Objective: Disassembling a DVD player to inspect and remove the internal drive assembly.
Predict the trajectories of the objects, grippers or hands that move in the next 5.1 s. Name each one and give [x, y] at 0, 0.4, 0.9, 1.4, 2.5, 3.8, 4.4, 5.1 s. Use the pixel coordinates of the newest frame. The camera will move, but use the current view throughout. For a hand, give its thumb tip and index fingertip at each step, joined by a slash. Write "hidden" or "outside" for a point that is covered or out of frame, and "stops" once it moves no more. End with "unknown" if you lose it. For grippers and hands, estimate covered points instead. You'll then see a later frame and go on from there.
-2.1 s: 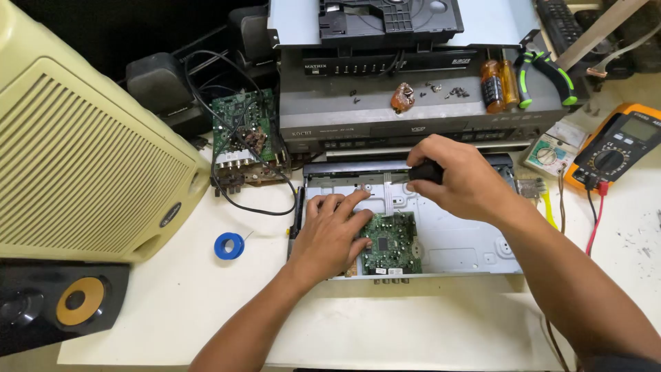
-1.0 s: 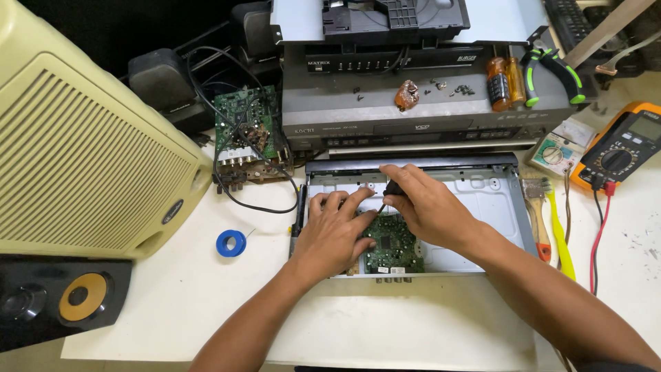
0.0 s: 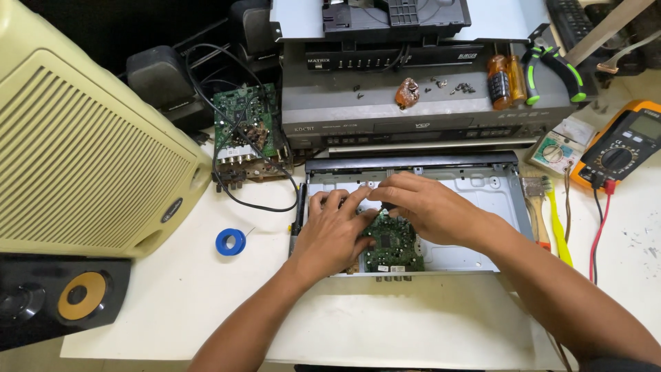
black-handled screwdriver: [387, 206] [388, 197] hidden hidden [379, 192] [367, 199] stops
left hand: [373, 241]/[371, 218] [372, 241]/[371, 218] [371, 241]/[372, 217] [371, 229]/[370, 217] [379, 206]/[382, 178] [386, 212]/[388, 165] [392, 213]/[392, 170] [384, 215]/[391, 166]
right hand: [387, 212]/[371, 199] [382, 205]/[374, 184] [374, 203]/[373, 191] [374, 206]/[366, 192] [386, 209]/[385, 183] [381, 211]/[369, 197] [380, 207]/[366, 184] [384, 208]/[371, 195]

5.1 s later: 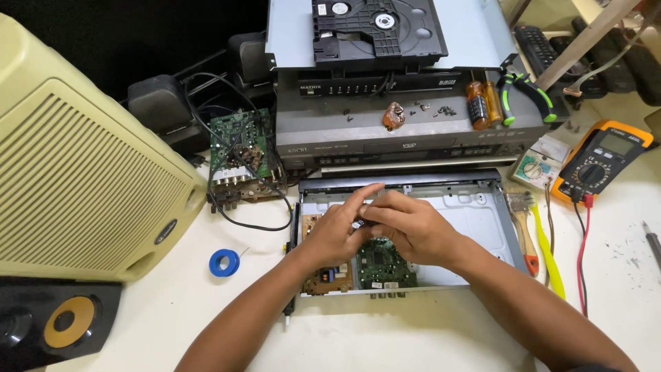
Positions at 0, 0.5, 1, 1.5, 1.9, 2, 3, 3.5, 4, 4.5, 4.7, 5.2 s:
black-handled screwdriver: [362, 219] [363, 219] [366, 220] [368, 220] [379, 218] [378, 219] [372, 221] [373, 220] [439, 208] hidden hidden hidden
left hand: [374, 232]/[379, 184] [375, 233]/[380, 182] [374, 235]/[380, 182] [377, 229]/[384, 185] [379, 229]/[386, 196] [379, 228]/[385, 199] [366, 235]/[371, 217] [365, 237]/[372, 215] [360, 230]/[376, 215] [356, 215]/[369, 199] [359, 216]/[372, 203] [365, 223]/[380, 212]
right hand: [374, 225]/[361, 212] [377, 225]/[361, 214] [374, 218]/[361, 213] [372, 224]/[362, 207] [376, 220]/[384, 210] [372, 225]/[377, 210] [373, 223]/[364, 210] [372, 221]/[366, 208] [439, 175]/[420, 179] [412, 248]/[404, 227] [411, 248]/[404, 231] [412, 248]/[407, 233]

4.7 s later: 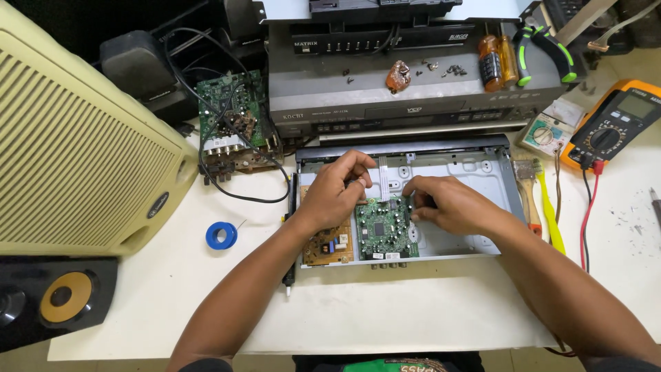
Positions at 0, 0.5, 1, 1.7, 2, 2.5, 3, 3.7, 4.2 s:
left hand: [361, 184]/[374, 170] [367, 191]/[383, 179] [375, 204]/[382, 189] [377, 212]/[386, 191] [372, 207]/[387, 189] [363, 196]/[384, 180] [362, 177]/[376, 164] [372, 183]/[380, 169] [370, 192]/[382, 176]
right hand: [414, 216]/[407, 199] [415, 216]/[410, 201] [415, 243]/[406, 201] [413, 227]/[406, 201] [413, 223]/[407, 200] [413, 223]/[406, 199] [411, 223]/[408, 198] [430, 192]/[419, 174] [392, 204]/[392, 200]

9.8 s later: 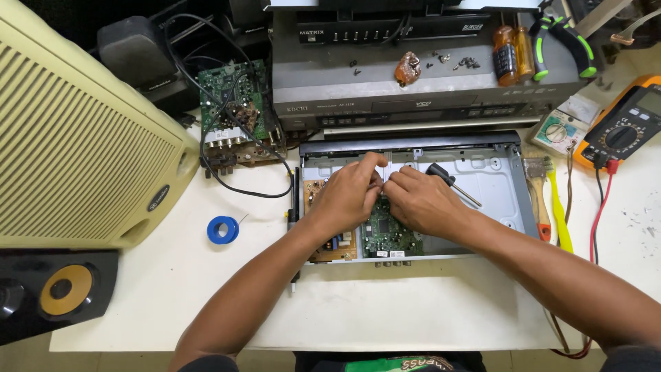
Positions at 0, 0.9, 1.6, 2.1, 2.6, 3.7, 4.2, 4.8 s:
left hand: [376, 193]/[383, 169] [379, 184]/[382, 161] [359, 184]/[375, 171] [363, 187]/[374, 188] [365, 188]/[378, 192] [362, 184]/[376, 185] [362, 187]/[378, 192] [366, 196]/[372, 196]
right hand: [392, 196]/[396, 196] [393, 196]/[397, 199] [405, 179]/[405, 180] [396, 184]/[395, 186] stops

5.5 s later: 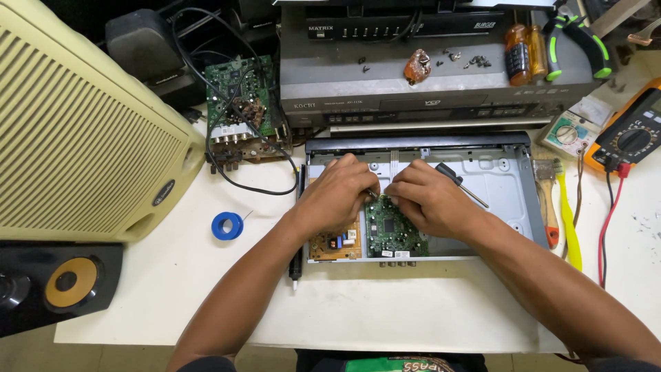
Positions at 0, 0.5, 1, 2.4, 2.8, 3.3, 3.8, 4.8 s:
left hand: [368, 197]/[374, 195] [369, 200]/[373, 197] [367, 198]/[375, 193] [363, 195]/[375, 184] stops
right hand: [392, 196]/[389, 197] [390, 202]/[381, 198] [388, 203]/[380, 199] [377, 195]/[382, 195] stops

